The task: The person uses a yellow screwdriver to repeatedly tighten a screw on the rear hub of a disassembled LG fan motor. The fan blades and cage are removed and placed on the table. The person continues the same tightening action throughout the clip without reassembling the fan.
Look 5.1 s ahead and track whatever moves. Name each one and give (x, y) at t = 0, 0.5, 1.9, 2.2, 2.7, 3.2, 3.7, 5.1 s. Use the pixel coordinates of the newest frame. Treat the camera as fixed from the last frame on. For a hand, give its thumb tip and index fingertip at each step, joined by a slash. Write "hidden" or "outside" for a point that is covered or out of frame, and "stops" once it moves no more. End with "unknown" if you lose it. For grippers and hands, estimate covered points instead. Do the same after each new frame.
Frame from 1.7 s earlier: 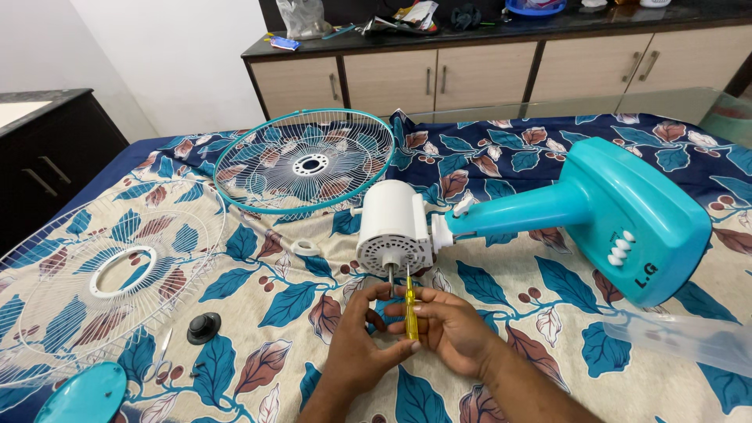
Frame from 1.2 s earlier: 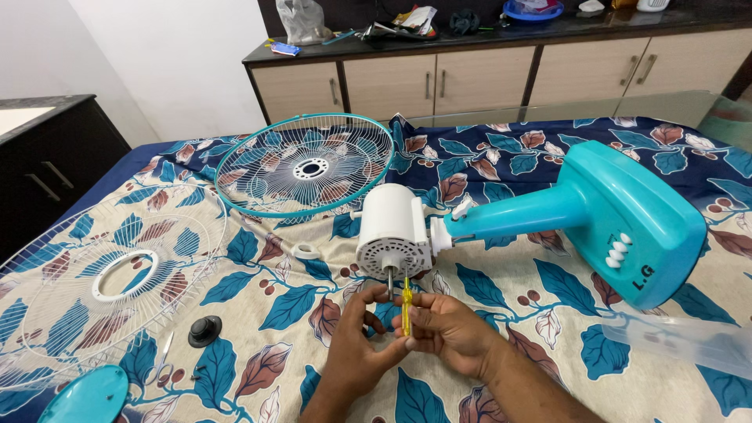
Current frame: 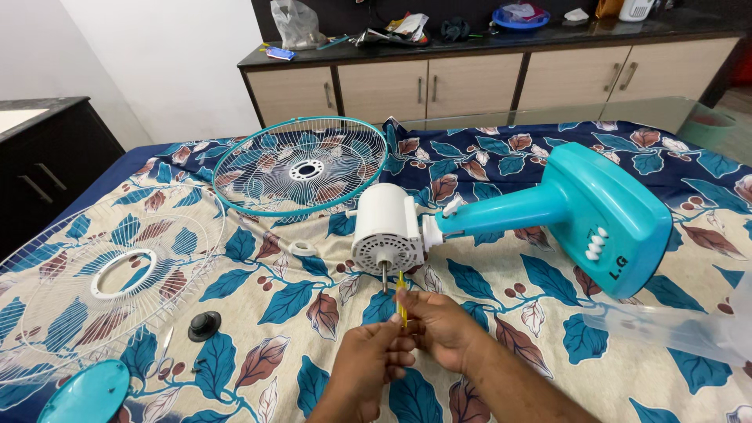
yellow screwdriver: (402, 298) (401, 301) (404, 309) (414, 310) (413, 307) (400, 300) (390, 307) (408, 305)
left hand: (396, 318)/(407, 338) (394, 319)/(409, 336) (393, 325)/(415, 332) (406, 329)/(426, 336) (407, 330)/(428, 335) (401, 323)/(406, 337) (400, 329)/(383, 331) (397, 321)/(411, 320)
right hand: (401, 286)/(397, 303) (396, 300)/(401, 311) (410, 297)/(402, 300) (415, 297)/(401, 295) (414, 294)/(398, 291) (409, 292)/(399, 297) (397, 283)/(396, 291) (401, 285)/(398, 297)

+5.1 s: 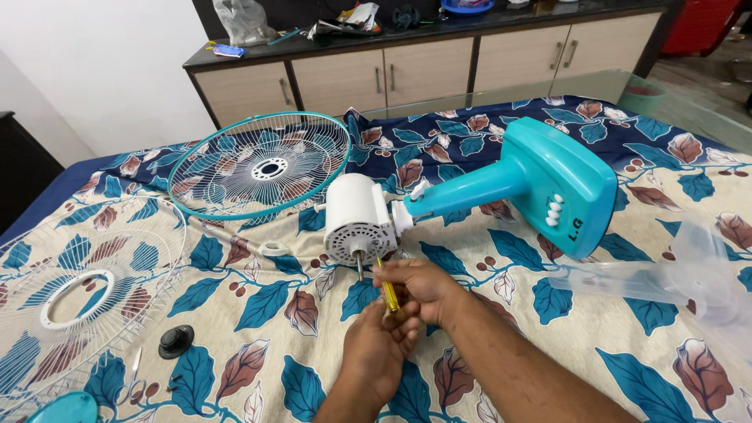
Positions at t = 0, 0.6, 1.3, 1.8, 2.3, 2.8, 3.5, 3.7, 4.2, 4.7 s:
yellow screwdriver: (387, 286) (391, 284) (395, 285) (395, 285) (385, 282) (387, 283) (388, 285) (393, 284) (408, 240) (401, 241)
left hand: (377, 302)/(391, 300) (383, 293)/(396, 287) (395, 286)/(406, 288) (394, 287)/(403, 287) (389, 289)/(397, 290) (392, 291)/(401, 294) (387, 295)/(393, 289) (385, 305)/(383, 292) (369, 265)/(363, 265) (372, 268)/(369, 272)
right hand: (378, 267)/(376, 279) (392, 260)/(378, 271) (383, 257)/(384, 275) (383, 260)/(382, 272) (392, 257)/(377, 271) (380, 269)/(377, 271) (387, 268)/(374, 270) (392, 272)/(378, 271) (417, 248)/(403, 236) (401, 245)/(394, 237)

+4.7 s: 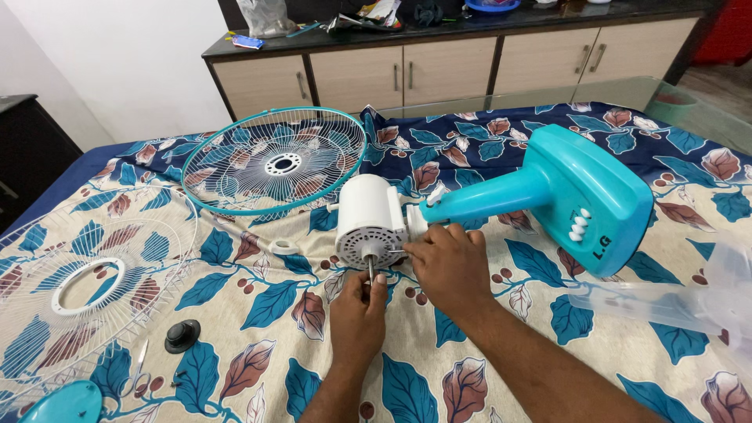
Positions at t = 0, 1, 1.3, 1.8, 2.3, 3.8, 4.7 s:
yellow screwdriver: (414, 250) (418, 243) (421, 244) (410, 273) (393, 300) stops
left hand: (382, 278)/(377, 281) (378, 280)/(377, 284) (378, 279)/(380, 286) (386, 280)/(380, 282) (382, 304)/(362, 304) (406, 337)/(390, 297) (409, 335)/(392, 303)
right hand: (413, 255)/(406, 246) (408, 251)/(406, 245) (411, 252)/(409, 247) (410, 271)/(404, 280) (382, 279)/(385, 287) (383, 276)/(377, 293) (399, 289)/(388, 288)

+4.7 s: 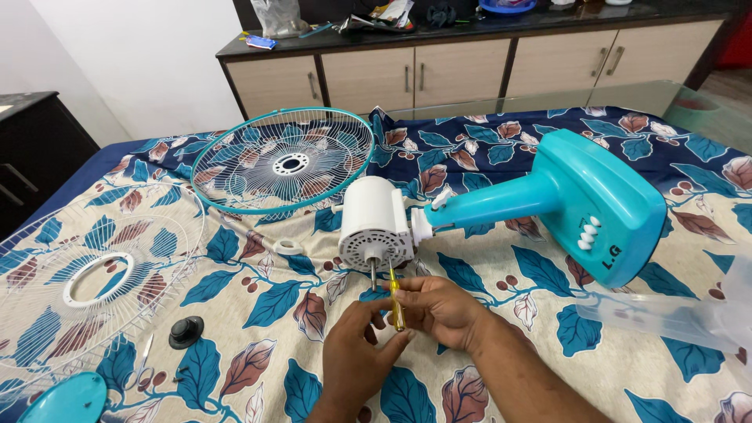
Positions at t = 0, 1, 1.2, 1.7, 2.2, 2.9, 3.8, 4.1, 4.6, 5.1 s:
yellow screwdriver: (395, 297) (400, 294) (399, 296) (397, 293) (397, 293) (399, 293) (397, 293) (397, 293) (394, 293) (410, 277)
left hand: (409, 337)/(392, 304) (412, 332)/(393, 302) (412, 333)/(394, 306) (411, 331)/(390, 301) (411, 330)/(388, 301) (412, 332)/(390, 300) (409, 332)/(386, 299) (410, 332)/(387, 298) (408, 331)/(384, 295) (389, 311)/(369, 299)
right hand: (401, 290)/(389, 289) (403, 285)/(389, 284) (400, 290)/(386, 284) (407, 284)/(385, 281) (403, 290)/(386, 282) (405, 291)/(387, 280) (407, 283)/(386, 279) (399, 285)/(389, 278) (400, 291)/(385, 278) (405, 267)/(390, 262)

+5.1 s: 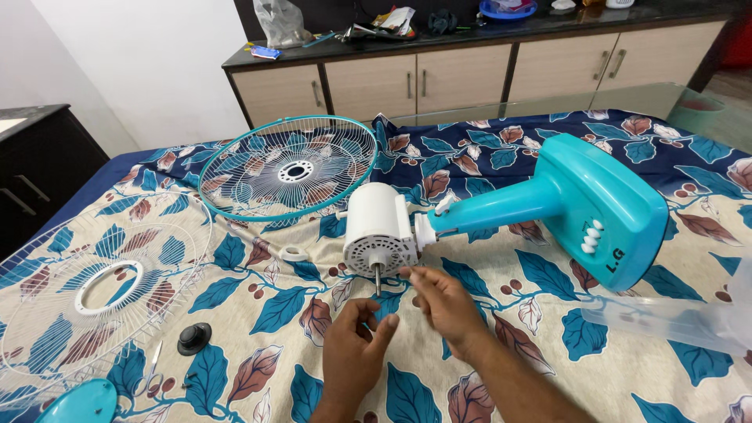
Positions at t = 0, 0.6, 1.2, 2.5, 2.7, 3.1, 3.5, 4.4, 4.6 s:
yellow screwdriver: (418, 286) (420, 260) (422, 253) (420, 244) (422, 243) (428, 251) (425, 264) (399, 306) (399, 306)
left hand: (398, 318)/(378, 307) (393, 313)/(378, 307) (394, 316)/(379, 311) (394, 314)/(381, 309) (394, 314)/(380, 309) (394, 314)/(380, 309) (395, 314)/(381, 310) (415, 348)/(388, 308) (414, 347)/(387, 308)
right hand: (414, 275)/(399, 271) (417, 263)/(416, 258) (417, 264)/(423, 263) (425, 258)/(420, 252) (428, 257)/(424, 252) (423, 260)/(425, 255) (416, 270)/(417, 266) (405, 293)/(389, 289) (405, 293)/(387, 289)

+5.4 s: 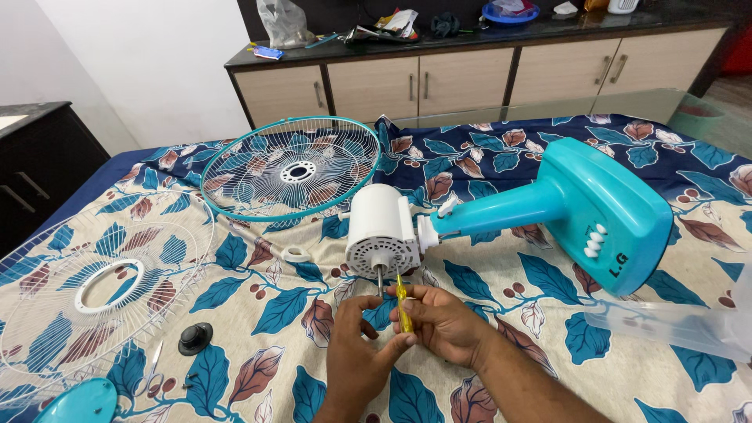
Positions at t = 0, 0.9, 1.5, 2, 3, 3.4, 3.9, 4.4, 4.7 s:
left hand: (418, 341)/(378, 306) (413, 338)/(374, 302) (409, 335)/(372, 302) (413, 335)/(373, 303) (414, 330)/(395, 332) (412, 331)/(409, 316) (411, 336)/(410, 318) (411, 331)/(394, 323) (412, 330)/(404, 324)

